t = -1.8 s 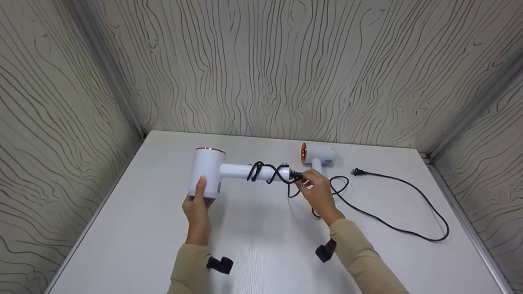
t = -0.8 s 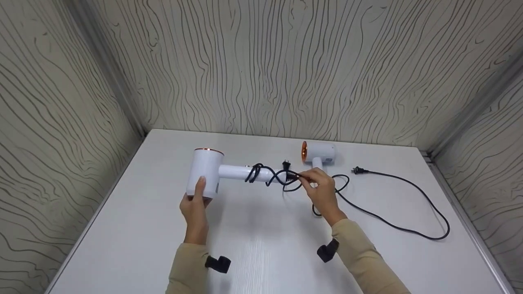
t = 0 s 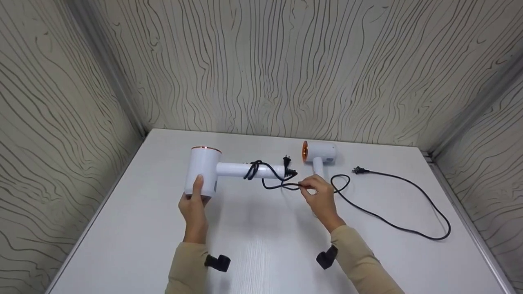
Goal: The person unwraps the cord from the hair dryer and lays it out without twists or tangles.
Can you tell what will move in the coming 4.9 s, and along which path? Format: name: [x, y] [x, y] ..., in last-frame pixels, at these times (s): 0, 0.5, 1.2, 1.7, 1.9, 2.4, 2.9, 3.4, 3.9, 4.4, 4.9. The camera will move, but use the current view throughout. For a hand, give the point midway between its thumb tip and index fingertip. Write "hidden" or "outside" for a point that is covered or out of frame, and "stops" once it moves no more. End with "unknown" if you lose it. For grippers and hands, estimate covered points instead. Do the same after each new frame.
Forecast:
right hand: [305, 192] [302, 202] [300, 210] [299, 211] [301, 210] [304, 209] [297, 211] [289, 202] [284, 199] [284, 198] [291, 195]

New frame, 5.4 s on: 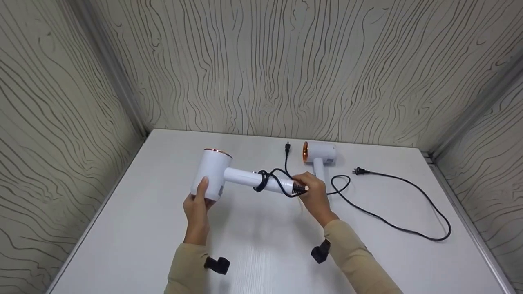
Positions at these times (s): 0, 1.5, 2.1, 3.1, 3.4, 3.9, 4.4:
white hair dryer with copper rim: [230, 175] [218, 172] [214, 167] [215, 166] [215, 166] stops
black hair dryer power cord: [281, 184] [280, 176] [274, 186] [267, 192] stops
left hand: [212, 187] [201, 187] [195, 183] [196, 181] [197, 182] stops
right hand: [299, 188] [301, 193] [290, 205] [281, 219] stops

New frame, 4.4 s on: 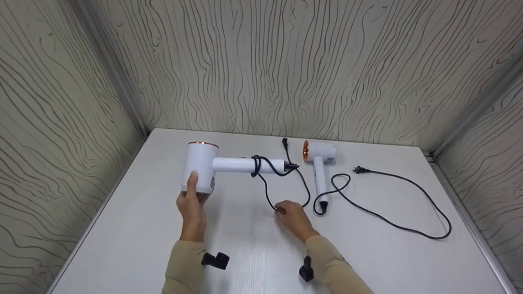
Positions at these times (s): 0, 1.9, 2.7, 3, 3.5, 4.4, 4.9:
white hair dryer with copper rim: [220, 165] [234, 174] [231, 180] [228, 179] [222, 178] [212, 173] [214, 170]
black hair dryer power cord: [267, 191] [280, 185] [275, 181] [274, 178] [272, 178] [278, 181] [278, 186]
left hand: [201, 180] [216, 183] [213, 189] [211, 188] [205, 188] [195, 187] [194, 184]
right hand: [282, 218] [281, 187] [292, 181] [292, 180] [293, 179] [296, 186] [296, 194]

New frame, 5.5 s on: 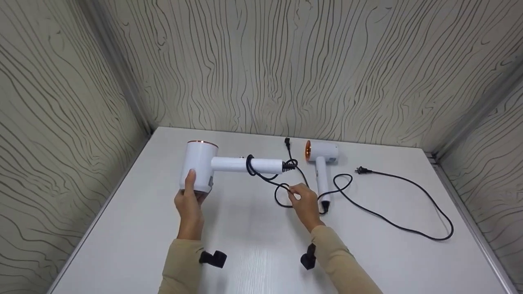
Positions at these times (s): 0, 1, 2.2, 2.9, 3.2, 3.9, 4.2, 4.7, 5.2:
white hair dryer with copper rim: [219, 165] [222, 165] [232, 167] [234, 167] [235, 167] [235, 171] [233, 171] [232, 173] [229, 175]
left hand: [199, 179] [201, 179] [213, 180] [216, 179] [216, 180] [217, 181] [215, 182] [214, 184] [212, 187]
right hand: [295, 198] [298, 208] [296, 192] [295, 184] [291, 182] [288, 183] [292, 180] [298, 178] [302, 178]

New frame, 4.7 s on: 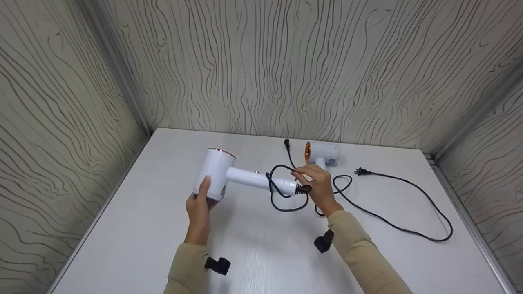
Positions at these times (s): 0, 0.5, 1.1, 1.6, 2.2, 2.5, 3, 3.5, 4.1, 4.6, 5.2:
white hair dryer with copper rim: [232, 175] [229, 176] [223, 173] [218, 171] [219, 170] [218, 170] [218, 170] [220, 170] [224, 171] stops
left hand: [215, 186] [212, 188] [205, 188] [201, 187] [201, 187] [200, 187] [199, 185] [201, 185] [206, 186] stops
right hand: [298, 180] [302, 179] [303, 182] [301, 186] [302, 191] [302, 191] [298, 193] [296, 196] [295, 198] [295, 196] [296, 186]

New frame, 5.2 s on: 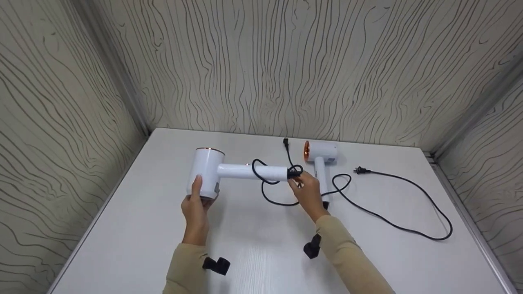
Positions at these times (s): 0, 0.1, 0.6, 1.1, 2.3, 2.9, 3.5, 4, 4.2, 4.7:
black hair dryer power cord: [277, 182] [277, 183] [277, 185] [275, 191] [270, 191] [266, 188] [277, 178] [278, 181] [278, 183] [280, 190]

